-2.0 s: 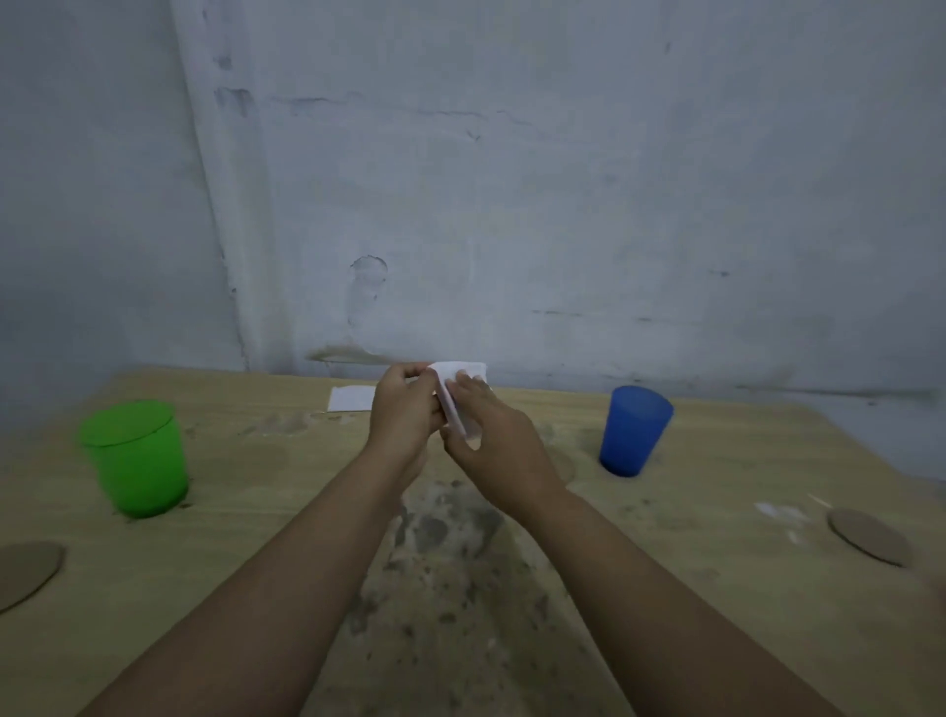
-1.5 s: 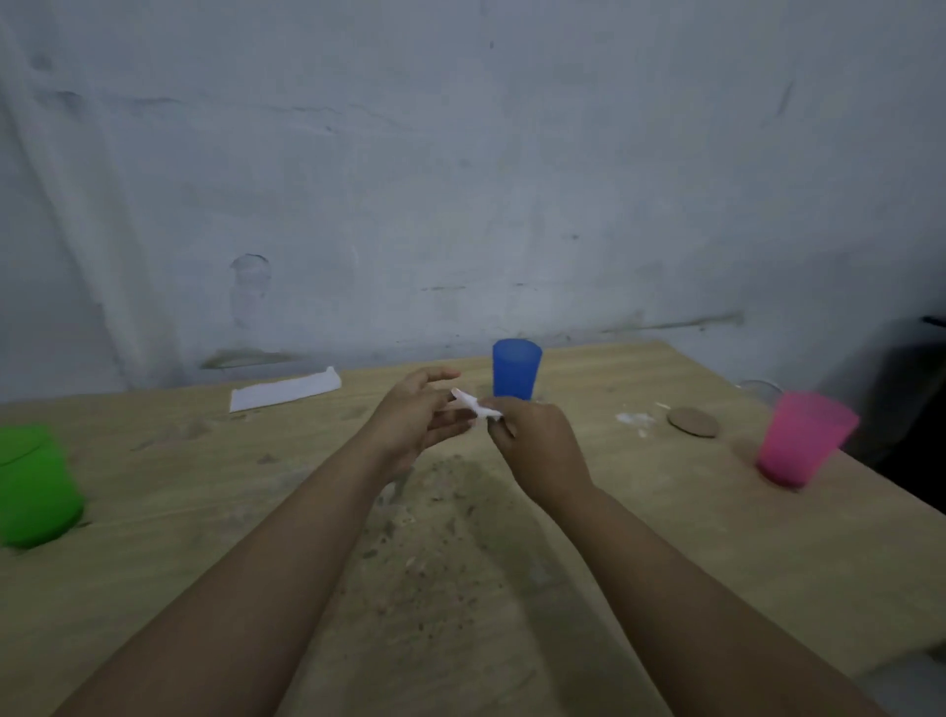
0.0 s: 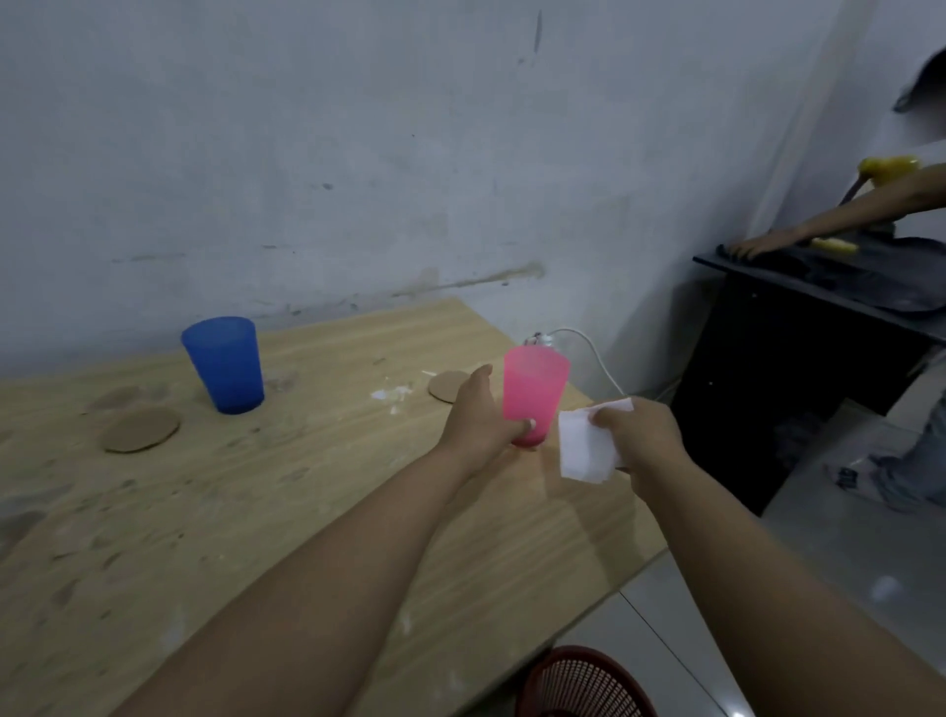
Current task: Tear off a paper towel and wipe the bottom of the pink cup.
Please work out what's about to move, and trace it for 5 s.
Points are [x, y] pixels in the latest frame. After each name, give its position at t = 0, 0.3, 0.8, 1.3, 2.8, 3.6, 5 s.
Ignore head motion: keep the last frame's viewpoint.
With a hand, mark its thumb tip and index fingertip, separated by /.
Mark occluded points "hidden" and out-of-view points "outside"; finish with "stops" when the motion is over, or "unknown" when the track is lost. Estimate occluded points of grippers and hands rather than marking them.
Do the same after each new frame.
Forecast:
white paper towel: [590, 442] [579, 423] [562, 422] [545, 410] [545, 429] [524, 418] [521, 414]
pink plastic cup: [534, 395] [535, 392] [519, 371] [514, 352] [506, 358] [504, 346] [495, 345]
left hand: [537, 426]/[488, 367] [550, 420]/[530, 372] [543, 391]/[503, 349] [537, 366]/[497, 331] [528, 384]/[494, 338] [532, 369]/[491, 323] [521, 368]/[480, 320]
right hand: [593, 419]/[584, 412] [595, 400]/[586, 401] [578, 394]/[569, 413] [593, 372]/[538, 376] [567, 408]/[541, 406] [541, 387]/[513, 382] [540, 391]/[512, 387]

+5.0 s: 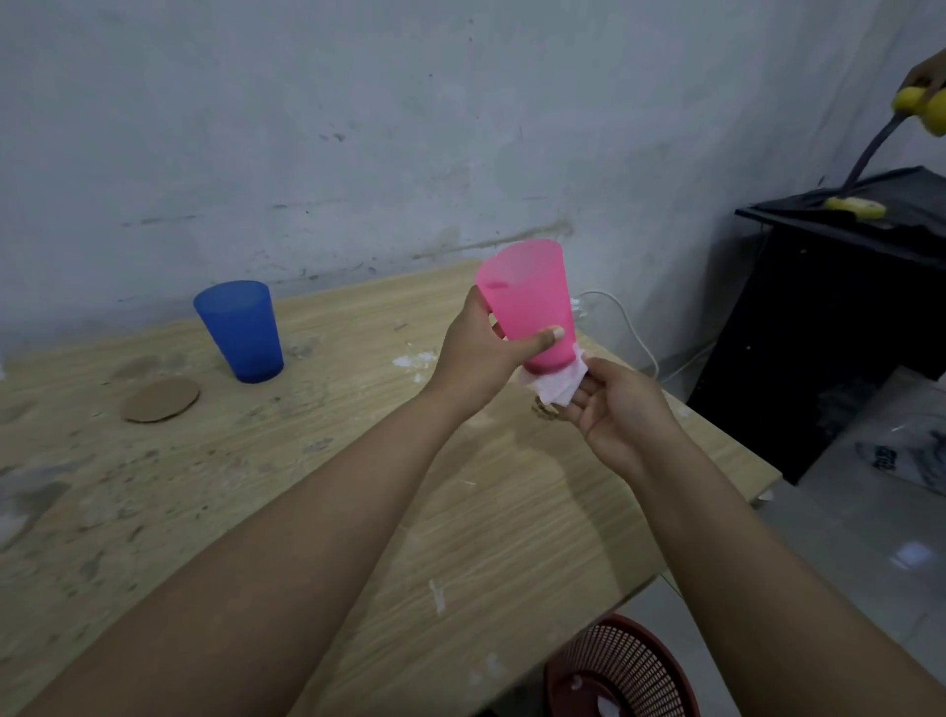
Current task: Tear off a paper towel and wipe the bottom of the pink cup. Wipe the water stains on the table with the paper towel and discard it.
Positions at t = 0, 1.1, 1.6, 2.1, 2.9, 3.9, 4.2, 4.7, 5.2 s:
white paper towel: [557, 381] [557, 385] [570, 386] [557, 378] [587, 380] [571, 375] [551, 367] [563, 386] [563, 378]
pink plastic cup: [529, 305] [520, 306] [481, 342] [450, 355] stops
left hand: [560, 329]/[512, 278] [549, 331]/[504, 277] [503, 364]/[458, 317] [469, 374]/[428, 324] [563, 384]/[548, 376] [565, 366]/[576, 382] [547, 383]/[551, 361] [551, 397]/[545, 374] [549, 381]/[555, 371]
right hand: [579, 355]/[547, 352] [560, 373]/[537, 368] [582, 375]/[566, 374] [568, 370]/[554, 369] [600, 372]/[574, 370] [578, 384]/[570, 378] [573, 374]/[571, 359] [570, 370]/[585, 361] [577, 404]/[565, 390]

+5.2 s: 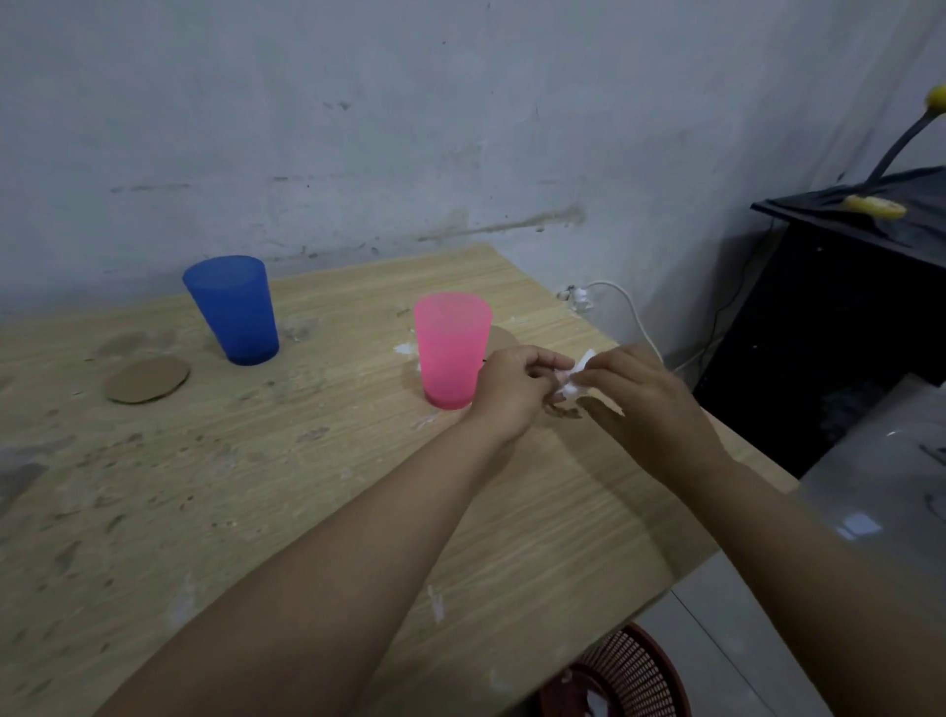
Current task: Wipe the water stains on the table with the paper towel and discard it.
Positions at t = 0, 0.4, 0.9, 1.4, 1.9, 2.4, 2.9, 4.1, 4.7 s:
white paper towel: [575, 374] [576, 374] [539, 393] [541, 395] [549, 375] [567, 386] [570, 386] [575, 380] [572, 417]
left hand: [560, 376]/[567, 366] [517, 398]/[544, 363] [527, 416]/[538, 390] [547, 433]/[527, 387] [549, 434]/[528, 388] [548, 433]/[527, 387] [548, 434]/[527, 388] [561, 453]/[524, 391] [548, 440]/[530, 391]
right hand: [589, 402]/[578, 387] [578, 361]/[594, 378] [547, 398]/[539, 392] [550, 400]/[547, 398] [550, 369]/[552, 375] [584, 382]/[569, 384] [573, 386]/[570, 386] [597, 372]/[577, 374] [575, 410]/[577, 414]

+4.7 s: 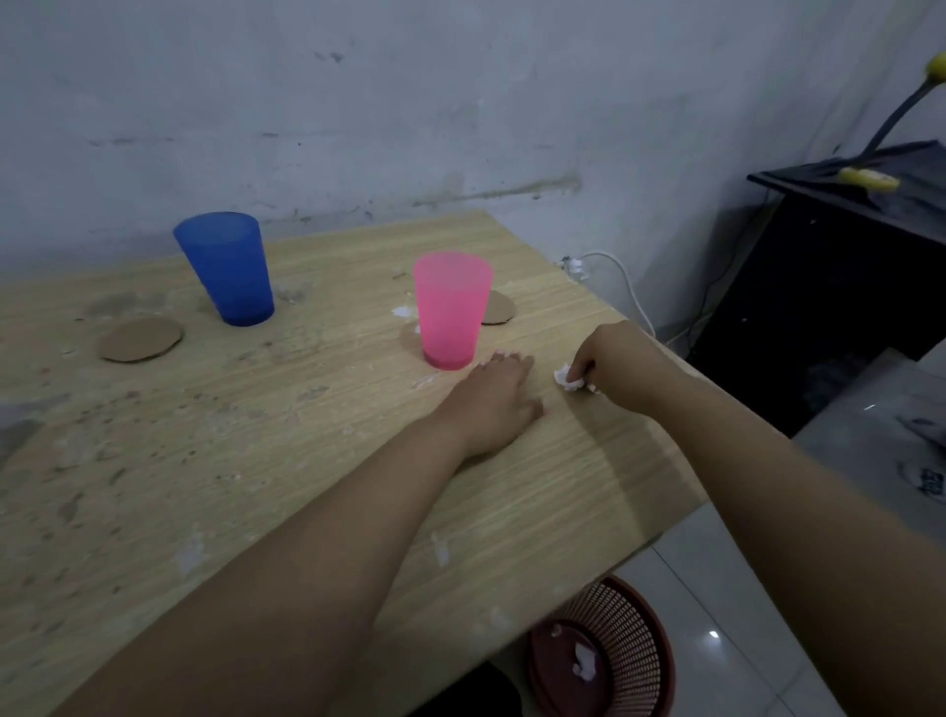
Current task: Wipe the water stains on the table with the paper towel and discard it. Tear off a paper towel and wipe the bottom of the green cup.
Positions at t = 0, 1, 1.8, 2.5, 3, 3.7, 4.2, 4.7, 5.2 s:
white paper towel: [569, 378] [568, 363] [660, 436] [656, 688] hidden hidden hidden hidden hidden
left hand: [546, 398]/[528, 353] [569, 364]/[566, 355] [676, 455]/[653, 388] [622, 671]/[620, 667] [614, 650]/[596, 630] [681, 660]/[697, 616] outside outside outside
right hand: [573, 371]/[574, 376] [567, 364]/[581, 337] [660, 439]/[648, 427] [655, 695]/[647, 674] [643, 654]/[627, 654] [694, 660]/[670, 625] outside outside outside

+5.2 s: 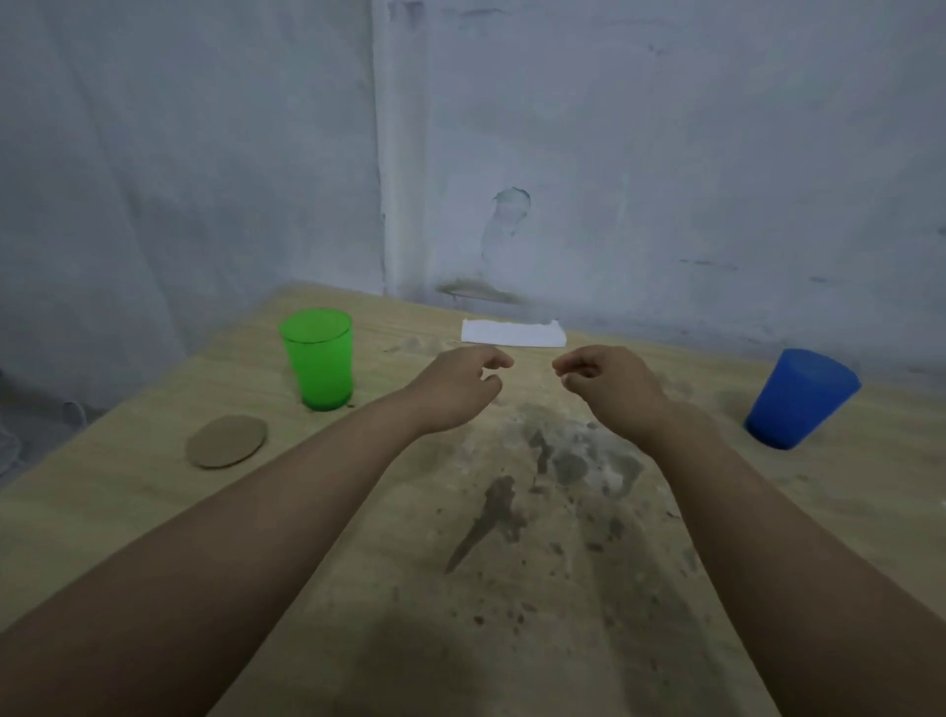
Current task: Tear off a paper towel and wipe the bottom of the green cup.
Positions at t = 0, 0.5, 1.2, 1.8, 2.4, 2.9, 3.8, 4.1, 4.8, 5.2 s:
white paper towel: [513, 333] [513, 333] [520, 323] [561, 297] [532, 327] [356, 405] [389, 388] [386, 381] [345, 343] [332, 338]
green plastic cup: [321, 358] [321, 358] [321, 358] [321, 358] [321, 358] [321, 358] [321, 358] [324, 356] [309, 283] [305, 277]
left hand: [496, 374]/[512, 358] [503, 329]/[514, 325] [517, 319]/[504, 332] [564, 258]/[556, 303] [494, 314]/[497, 261] [347, 387]/[311, 316] [339, 366]/[272, 322] [346, 364]/[310, 329] [327, 281]/[305, 252] [321, 271]/[299, 245]
right hand: [567, 371]/[552, 365] [539, 330]/[527, 326] [531, 315]/[527, 321] [580, 276]/[559, 284] [559, 314]/[540, 310] [352, 385]/[351, 386] [407, 375]/[404, 373] [405, 370]/[394, 361] [395, 309]/[354, 318] [384, 306]/[343, 314]

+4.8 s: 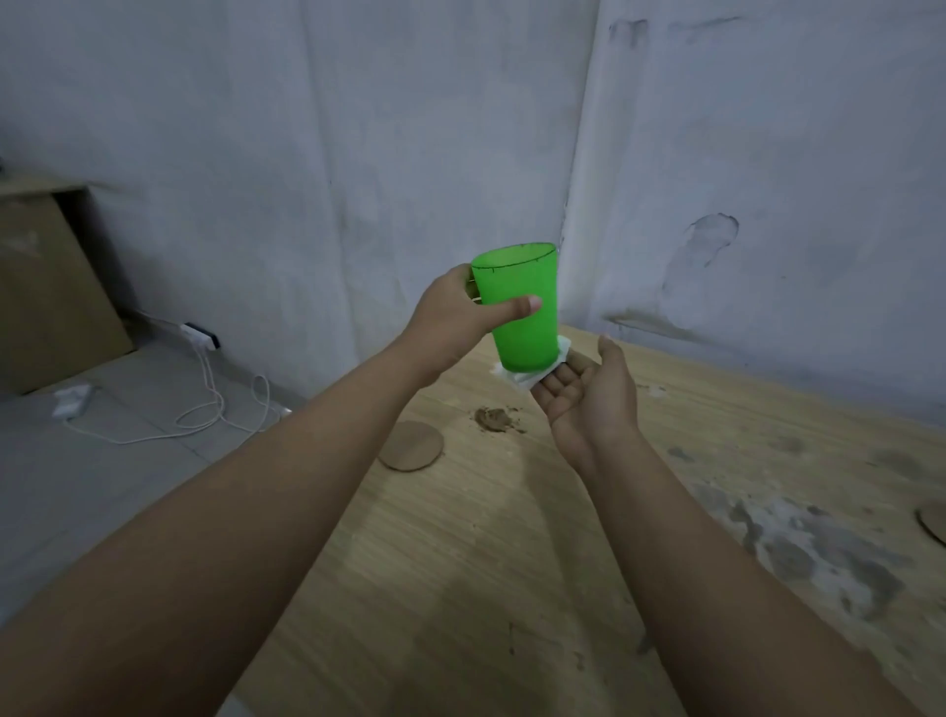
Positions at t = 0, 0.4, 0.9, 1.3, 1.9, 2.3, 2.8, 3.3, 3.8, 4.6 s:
white paper towel: [534, 368] [521, 361] [501, 368] [536, 377] [556, 347] [542, 373] [537, 350] [532, 359] [544, 354] [540, 379]
green plastic cup: [520, 306] [519, 300] [515, 292] [513, 292] [511, 294] [513, 288] [521, 283] [513, 277] [511, 291] [459, 346]
left hand: [537, 305]/[514, 274] [535, 296]/[510, 267] [533, 295]/[501, 256] [531, 293]/[499, 254] [528, 298]/[496, 262] [532, 294]/[496, 256] [536, 289]/[500, 257] [533, 287]/[495, 246] [531, 299]/[494, 260] [475, 353]/[438, 322]
right hand: [592, 339]/[544, 343] [581, 336]/[532, 337] [576, 342]/[513, 353] [577, 343]/[546, 352] [600, 325]/[555, 328] [591, 348]/[559, 354] [611, 317]/[536, 315] [610, 326]/[539, 338] [584, 329]/[547, 332] [554, 379]/[541, 361]

